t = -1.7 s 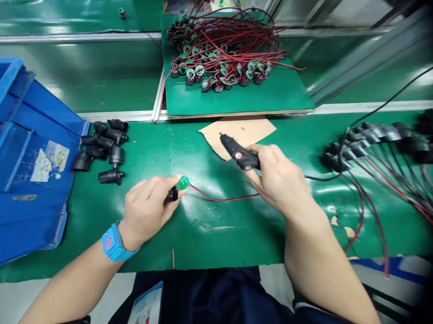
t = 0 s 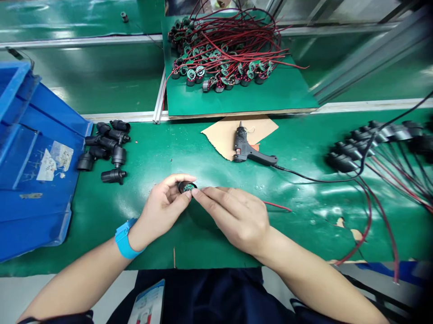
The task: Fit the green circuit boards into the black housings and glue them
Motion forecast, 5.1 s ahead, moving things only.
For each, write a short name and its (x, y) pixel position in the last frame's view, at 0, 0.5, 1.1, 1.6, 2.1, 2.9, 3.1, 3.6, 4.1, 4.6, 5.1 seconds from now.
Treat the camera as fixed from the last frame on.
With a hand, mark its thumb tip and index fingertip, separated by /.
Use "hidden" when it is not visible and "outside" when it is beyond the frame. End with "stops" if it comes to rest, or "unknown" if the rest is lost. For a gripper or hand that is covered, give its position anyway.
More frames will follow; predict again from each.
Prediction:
black plastic housing: (185, 189) (185, 189) (196, 197) (415, 171) (431, 144) hidden hidden hidden hidden hidden hidden
green circuit board with coil and red wires: (189, 188) (187, 189) (201, 195) hidden hidden hidden hidden hidden hidden hidden hidden
black plastic housing: (114, 176) (114, 176) (114, 176) (130, 172) (143, 169) (169, 178) (166, 175) (190, 197) (193, 202) (191, 198) (191, 203)
green circuit board with coil and red wires: hidden hidden hidden hidden hidden hidden (212, 94) (235, 215) (237, 200) (219, 188) (211, 188)
left hand: (192, 191)/(196, 180) (191, 190)/(193, 180) (200, 205)/(198, 173) unknown
right hand: (208, 200)/(192, 196) (201, 200)/(197, 191) (212, 208)/(203, 198) (395, 172)/(425, 174) (408, 135)/(414, 129) (227, 79)/(223, 74) (211, 92)/(208, 88) (247, 218)/(242, 214) (215, 200)/(215, 201) (220, 199)/(224, 203) (219, 196)/(212, 188)

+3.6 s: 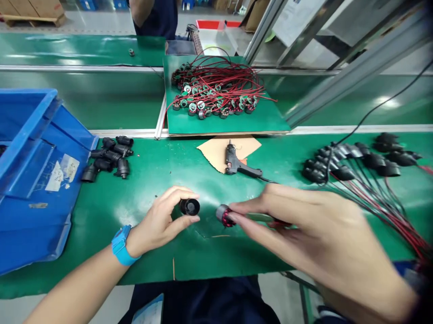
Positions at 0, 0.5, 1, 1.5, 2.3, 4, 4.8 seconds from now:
black hot glue gun: (235, 163) (235, 163) (235, 163) (235, 163) (235, 163) (242, 199) (238, 171)
black plastic housing: (189, 206) (194, 211) (193, 207) (194, 211) (200, 214) (171, 200) (168, 201)
green circuit board with coil and red wires: (229, 215) (230, 206) (215, 196) (208, 196) (212, 206) (188, 194) (187, 195)
left hand: (197, 217)/(198, 200) (197, 221)/(203, 200) (196, 214)/(199, 198) (201, 219)/(199, 203) (197, 221)/(207, 208) (189, 202)/(183, 191) (186, 203)/(179, 193)
right hand: (238, 217)/(234, 214) (212, 207)/(212, 208) (216, 206)/(219, 209) (215, 203)/(208, 196) (200, 216)/(196, 198) (242, 213)/(248, 216) (237, 182)/(242, 174)

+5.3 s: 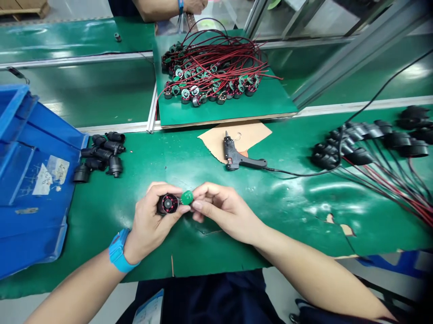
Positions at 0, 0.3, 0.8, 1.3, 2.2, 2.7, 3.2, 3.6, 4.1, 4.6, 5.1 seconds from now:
black plastic housing: (167, 204) (181, 201) (182, 199) (184, 197) (185, 202) (328, 188) (373, 162) hidden hidden hidden hidden
black plastic housing: (115, 167) (115, 167) (115, 167) (115, 167) (115, 167) (130, 175) (141, 181) (149, 186) (154, 180) (165, 192) (167, 205)
green circuit board with coil and red wires: hidden hidden hidden hidden hidden hidden hidden hidden (217, 87) (274, 198) (189, 207)
left hand: (186, 205)/(179, 190) (189, 207)/(191, 188) (190, 205)/(193, 190) (185, 195)/(191, 189) (189, 205)/(190, 191) unknown
right hand: (194, 205)/(191, 201) (202, 195)/(199, 196) (205, 209)/(192, 200) (201, 203)/(192, 196) (194, 216)/(191, 198) (327, 199)/(335, 190) (355, 153)/(356, 145) (237, 104)/(229, 101) (216, 100)/(218, 92) (247, 201)/(239, 197) (204, 208)/(191, 204)

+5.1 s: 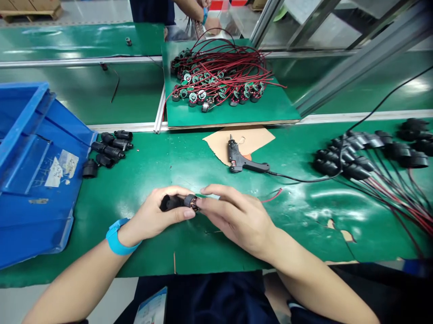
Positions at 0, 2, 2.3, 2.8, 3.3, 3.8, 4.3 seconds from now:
black plastic housing: (172, 202) hidden (189, 208) (194, 205) stops
green circuit board with coil and red wires: (195, 204) (239, 189) (244, 195) (236, 194) (211, 205) (212, 198) (202, 211)
right hand: (210, 206)/(198, 201) (223, 190)/(224, 183) (226, 192)/(225, 190) (220, 192)/(221, 190) (207, 207)/(203, 201) (214, 200)/(204, 196) (209, 203)/(199, 193)

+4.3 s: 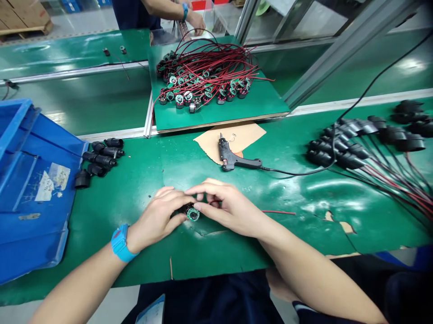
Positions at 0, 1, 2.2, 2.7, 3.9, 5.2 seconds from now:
black hot glue gun: (231, 157) (231, 157) (236, 191) (228, 198) (235, 162) (235, 162)
black plastic housing: (185, 210) (175, 206) (160, 206) (161, 207) (168, 214) (178, 204)
green circuit board with coil and red wires: (193, 214) (183, 202) (172, 193) (173, 195) (181, 203) (180, 202)
left hand: (189, 218)/(198, 205) (186, 211)/(184, 195) (176, 203)/(169, 191) (176, 204)/(169, 192) (184, 211)/(178, 200) (185, 213)/(191, 196)
right hand: (198, 206)/(188, 196) (191, 207)/(192, 201) (229, 205)/(227, 198) (219, 211)/(225, 206) (188, 191)/(182, 192) (197, 212)/(182, 208)

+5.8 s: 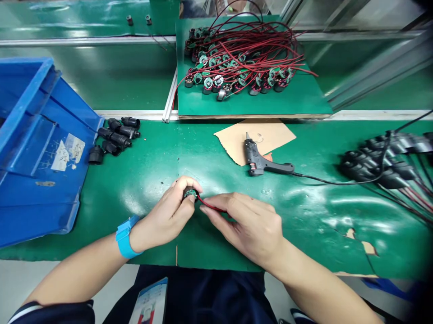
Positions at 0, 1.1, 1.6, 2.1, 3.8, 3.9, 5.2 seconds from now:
black plastic housing: (190, 194) (211, 200) outside hidden hidden hidden hidden
green circuit board with coil and red wires: (191, 193) (207, 196) hidden hidden hidden hidden hidden
black plastic housing: (96, 155) (96, 155) (106, 155) (116, 155) (187, 192) (195, 199) (208, 201)
green circuit board with coil and red wires: hidden hidden hidden hidden (277, 213) (258, 216) (220, 193)
left hand: (191, 197)/(202, 194) (190, 204)/(200, 170) unknown
right hand: (207, 205)/(205, 206) (229, 208)/(220, 194) outside (316, 113)/(312, 108) (293, 225)/(286, 207) (269, 222)/(260, 212) (216, 201)/(205, 187)

